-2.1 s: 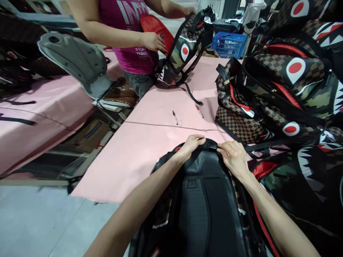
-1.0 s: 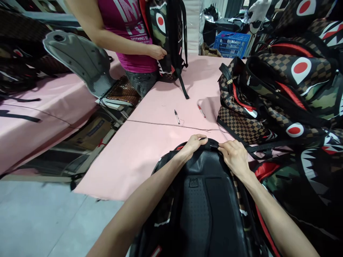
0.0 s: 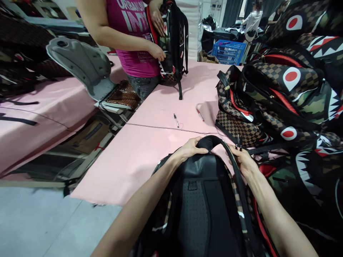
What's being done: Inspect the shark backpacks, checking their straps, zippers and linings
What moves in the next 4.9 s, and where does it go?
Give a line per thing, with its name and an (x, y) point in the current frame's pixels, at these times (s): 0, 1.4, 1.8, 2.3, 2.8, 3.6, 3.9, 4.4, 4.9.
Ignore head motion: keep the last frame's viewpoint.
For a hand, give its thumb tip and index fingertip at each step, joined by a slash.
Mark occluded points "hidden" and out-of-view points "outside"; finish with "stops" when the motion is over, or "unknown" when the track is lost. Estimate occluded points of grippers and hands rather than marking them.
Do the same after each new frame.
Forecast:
checkered camo shark backpack: (200, 207) (200, 233) (196, 226) (197, 226) (196, 226) (197, 224) (193, 230) outside (180, 253)
black thread snips: (238, 145) (235, 167) (229, 165) (229, 171) (227, 171) (227, 169) (239, 162) (243, 218) (220, 159)
left hand: (208, 151)/(210, 142) (212, 190)/(210, 186) (211, 191)/(209, 191) (209, 188)/(206, 191) (209, 188)/(206, 191) (209, 186)/(207, 185) (193, 205)/(199, 191) (149, 216)/(151, 188) (138, 165)/(149, 164)
right hand: (227, 146)/(227, 148) (223, 171)/(219, 176) (220, 168)/(222, 180) (230, 174)/(229, 170) (229, 173)/(228, 170) (229, 172)/(227, 169) (236, 169)/(236, 164) (230, 222)/(229, 202) (202, 164)/(198, 155)

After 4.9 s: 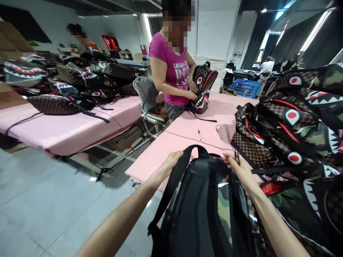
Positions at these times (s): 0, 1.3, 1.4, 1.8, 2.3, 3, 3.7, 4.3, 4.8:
checkered camo shark backpack: (208, 211) (196, 207) (196, 209) (195, 224) outside outside outside (214, 213) (212, 205)
black thread snips: (237, 158) (206, 146) (205, 146) (211, 149) (183, 233) outside hidden hidden (303, 208)
left hand: (186, 154)/(190, 156) (166, 179)/(172, 180) (167, 175)/(170, 177) (164, 179)/(167, 182) (170, 202)/(175, 199) outside (168, 225)/(173, 227) (123, 194)/(136, 197) (134, 158)/(151, 141)
right hand: (226, 157)/(222, 155) (200, 149)/(205, 154) (200, 149)/(205, 153) (203, 151)/(203, 156) (164, 236)/(173, 246) outside (251, 234)/(252, 229) unknown

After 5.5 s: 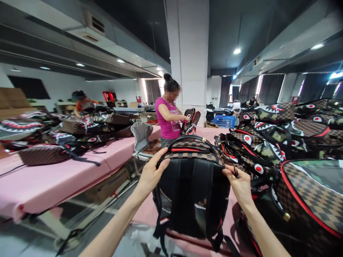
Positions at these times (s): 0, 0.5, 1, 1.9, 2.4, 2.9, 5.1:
checkered camo shark backpack: (191, 191) (193, 193) (191, 190) (189, 199) (186, 206) outside (172, 230)
black thread snips: (235, 173) (228, 171) (226, 163) (225, 169) (215, 191) (242, 181) hidden
left hand: (167, 159)/(166, 149) (168, 160)/(167, 149) (168, 159)/(168, 149) (149, 169)/(155, 171) (163, 186)/(175, 202) (148, 158)/(166, 163) outside
right hand: (225, 169)/(222, 166) (216, 167)/(213, 160) (214, 160)/(214, 162) (210, 170)/(215, 174) (202, 191)/(204, 192) (215, 176)/(225, 185) unknown

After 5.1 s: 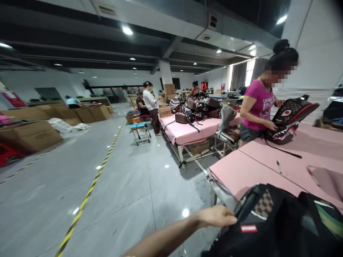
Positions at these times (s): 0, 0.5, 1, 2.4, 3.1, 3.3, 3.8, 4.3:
checkered camo shark backpack: (284, 228) (288, 212) (298, 234) outside outside outside outside (281, 245)
black thread snips: hidden hidden hidden outside outside outside hidden (288, 171)
left hand: (241, 216)/(242, 222) (329, 197)/(338, 188) outside/(340, 205) outside outside outside (247, 238)/(246, 217) (249, 183)/(249, 180)

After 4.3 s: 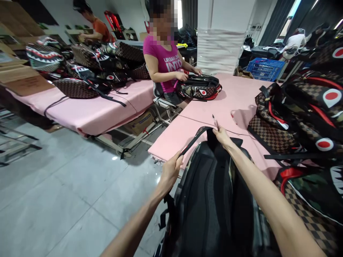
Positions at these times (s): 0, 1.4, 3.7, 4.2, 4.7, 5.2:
checkered camo shark backpack: (214, 200) (206, 240) (221, 249) (215, 227) (215, 226) (227, 232)
black thread snips: (218, 126) (222, 147) hidden hidden outside outside
left hand: (184, 158)/(185, 153) (161, 240)/(164, 212) unknown
right hand: (212, 130)/(210, 128) (213, 149)/(212, 147) unknown

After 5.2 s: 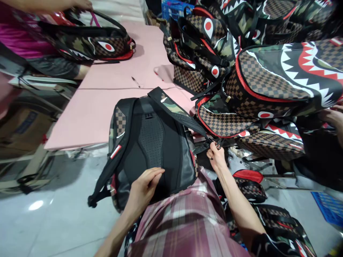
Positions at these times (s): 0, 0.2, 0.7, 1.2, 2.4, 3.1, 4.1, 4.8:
checkered camo shark backpack: (153, 148) (152, 148) (155, 140) (163, 136) (154, 141) (156, 142) (145, 135) (141, 137)
black thread snips: (218, 146) (217, 145) (216, 147) (176, 181) (211, 165) (201, 155) (134, 149) (121, 144)
left hand: (160, 175)/(164, 172) (156, 190)/(159, 183) (150, 192)/(154, 182) (170, 163)/(172, 165) (139, 195)/(140, 182) (134, 168)/(139, 162) (102, 139)/(107, 135) (111, 149)/(116, 148)
right hand: (212, 142)/(213, 145) (211, 141)/(213, 148) (209, 144)/(210, 147) (178, 185)/(171, 178) (199, 168)/(198, 170) (195, 154)/(199, 151) (131, 150)/(128, 148) (123, 144)/(125, 143)

